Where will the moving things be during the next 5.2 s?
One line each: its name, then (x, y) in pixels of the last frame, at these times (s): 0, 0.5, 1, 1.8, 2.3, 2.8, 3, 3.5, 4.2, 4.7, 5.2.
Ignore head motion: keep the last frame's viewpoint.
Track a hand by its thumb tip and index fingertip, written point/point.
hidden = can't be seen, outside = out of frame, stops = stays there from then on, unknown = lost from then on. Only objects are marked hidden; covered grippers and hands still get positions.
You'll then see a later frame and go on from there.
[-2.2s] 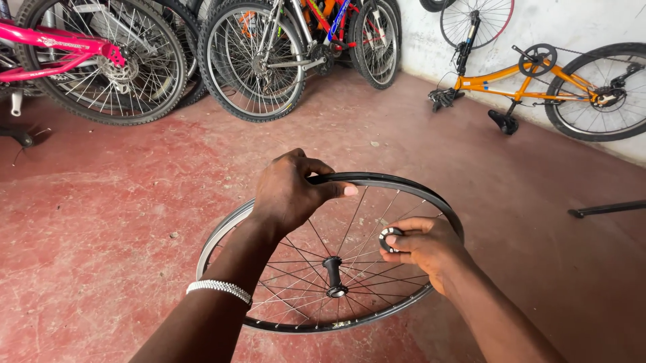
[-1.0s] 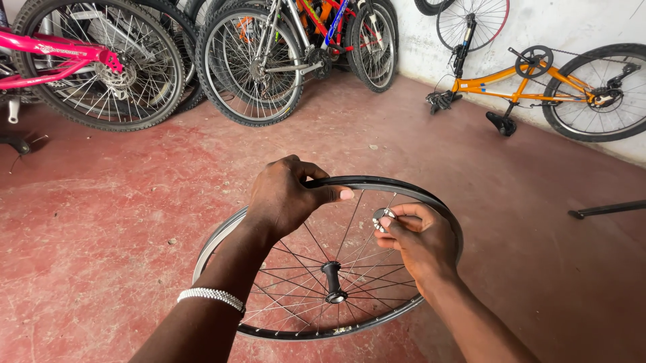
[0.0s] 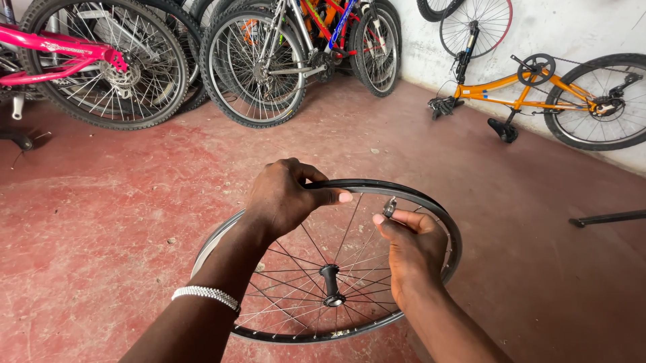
bicycle wheel without tire: (330, 281) (328, 282) (322, 281) (348, 291) stops
round spoke wrench: (390, 208) (391, 208) (373, 207) (365, 210) (375, 217) (364, 211) hidden hidden hidden hidden hidden
left hand: (349, 200)/(325, 198) (349, 202)/(325, 199) (325, 199)/(307, 199) (372, 191)/(346, 205) (378, 202)/(351, 209) (375, 194)/(352, 200) (366, 207)/(351, 196) (363, 207)/(348, 201) (361, 200)/(351, 196) (378, 205)/(356, 206) (375, 205)/(354, 206)
right hand: (382, 222)/(392, 215) (386, 221)/(396, 215) (379, 216)/(385, 207) (367, 215)/(370, 205) (356, 225)/(377, 211) (360, 222)/(354, 215) (367, 217)/(352, 208) (352, 223)/(359, 208) (366, 217)/(354, 215) (354, 227)/(377, 212) (355, 231)/(370, 223)

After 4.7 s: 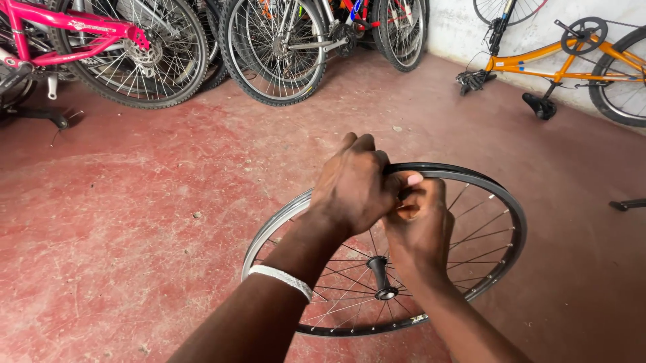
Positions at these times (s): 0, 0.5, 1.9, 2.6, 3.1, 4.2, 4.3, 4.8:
left hand: (411, 179)/(386, 182) (408, 179)/(383, 182) (399, 175)/(380, 175) (398, 178)/(380, 182) (391, 184)/(377, 178) (404, 170)/(379, 189) (408, 170)/(383, 191) (399, 173)/(384, 175)
right hand: (382, 203)/(406, 188) (384, 207)/(399, 200) (400, 192)/(386, 183) (385, 198)/(395, 183) (402, 188)/(401, 185) (401, 183)/(396, 182) (380, 201)/(405, 180) (392, 196)/(385, 189)

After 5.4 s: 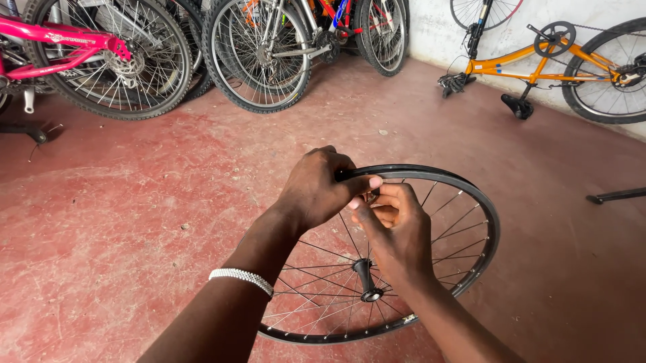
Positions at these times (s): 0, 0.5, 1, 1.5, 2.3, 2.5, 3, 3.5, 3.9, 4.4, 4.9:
round spoke wrench: (370, 196) (369, 199) (379, 196) (372, 200) (379, 202) (373, 202) (379, 204) (381, 204) (381, 200) stops
left hand: (371, 185)/(356, 189) (374, 185)/(363, 186) (381, 184)/(371, 183) (380, 183)/(367, 189) (382, 168)/(362, 185) (378, 168)/(366, 187) (384, 171)/(364, 194) (389, 171)/(365, 201) (382, 167)/(359, 193) (377, 163)/(361, 185) (381, 165)/(360, 194)
right hand: (354, 201)/(373, 188) (378, 196)/(376, 188) (377, 206)/(365, 211) (386, 192)/(368, 196) (382, 205)/(382, 196) (392, 203)/(367, 202) (353, 213)/(372, 193) (360, 209)/(376, 195) (372, 206)/(364, 198) (395, 195)/(373, 203) (354, 207)/(378, 190)

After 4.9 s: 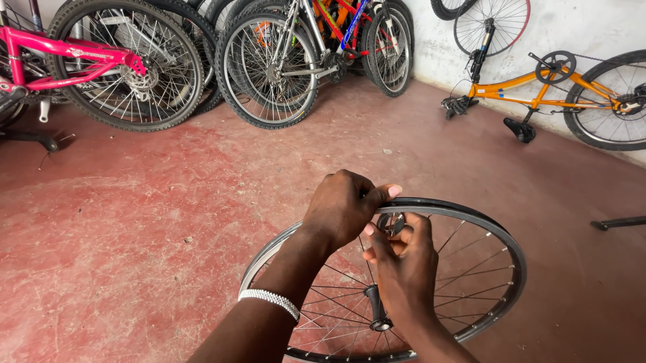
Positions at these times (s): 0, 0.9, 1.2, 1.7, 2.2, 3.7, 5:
left hand: (395, 192)/(373, 220) (383, 190)/(361, 214) (387, 192)/(366, 218) (379, 188)/(367, 210) (378, 189)/(365, 213) (389, 190)/(365, 218) (384, 190)/(368, 216)
right hand: (366, 233)/(390, 216) (391, 218)/(372, 226) (366, 236)/(379, 214) (390, 223)/(384, 209) (399, 221)/(378, 218) (365, 232)/(375, 221) (389, 226)/(386, 212)

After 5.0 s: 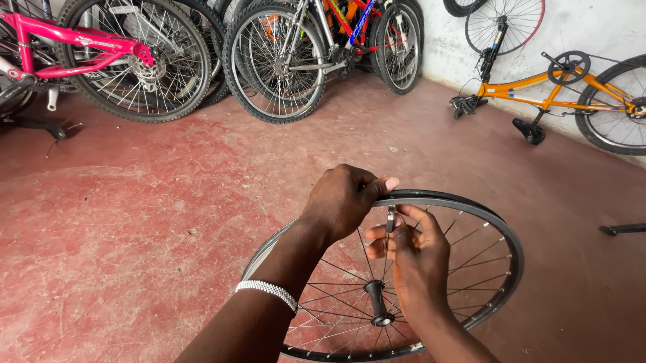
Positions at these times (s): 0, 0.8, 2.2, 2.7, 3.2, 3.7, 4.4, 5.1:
bicycle wheel without tire: (376, 297) (375, 293) (377, 300) (381, 301) (378, 308) (379, 312) (384, 314) (385, 307)
round spoke wrench: (391, 218) (356, 240) (438, 175) (434, 194) hidden hidden hidden hidden
left hand: (391, 184)/(374, 210) (390, 180)/(378, 208) (393, 191)/(385, 220) (395, 172)/(387, 214) (402, 162)/(391, 214) (408, 173)/(392, 220) (424, 182)/(412, 227) (418, 190)/(404, 223)
right hand: (396, 221)/(393, 207) (344, 246)/(339, 246) (444, 177)/(433, 165) (400, 204)/(410, 208) (408, 215)/(414, 224) (404, 225)/(415, 230) (422, 205)/(429, 235) (425, 215)/(427, 230)

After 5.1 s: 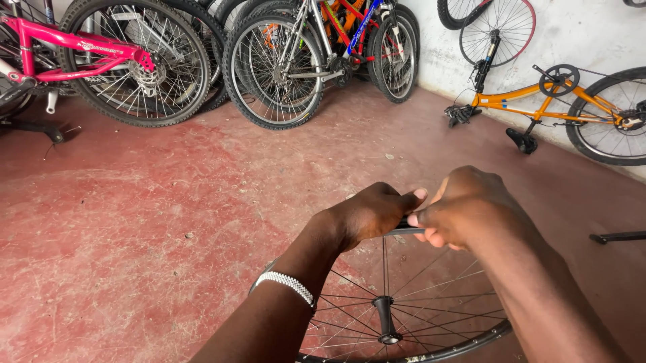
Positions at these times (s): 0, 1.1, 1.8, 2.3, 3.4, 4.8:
bicycle wheel without tire: (385, 315) (383, 323) (368, 300) (369, 301) (384, 271) (456, 256)
left hand: (419, 199)/(404, 231) (381, 157)/(382, 202) (368, 174)/(347, 189) (388, 186)/(362, 194) (379, 264)/(369, 264) (292, 301)/(279, 307)
right hand: (425, 224)/(426, 239) (383, 192)/(378, 197) (428, 189)/(430, 204) (438, 207)/(427, 235) (419, 193)/(399, 215) (541, 200)/(515, 215)

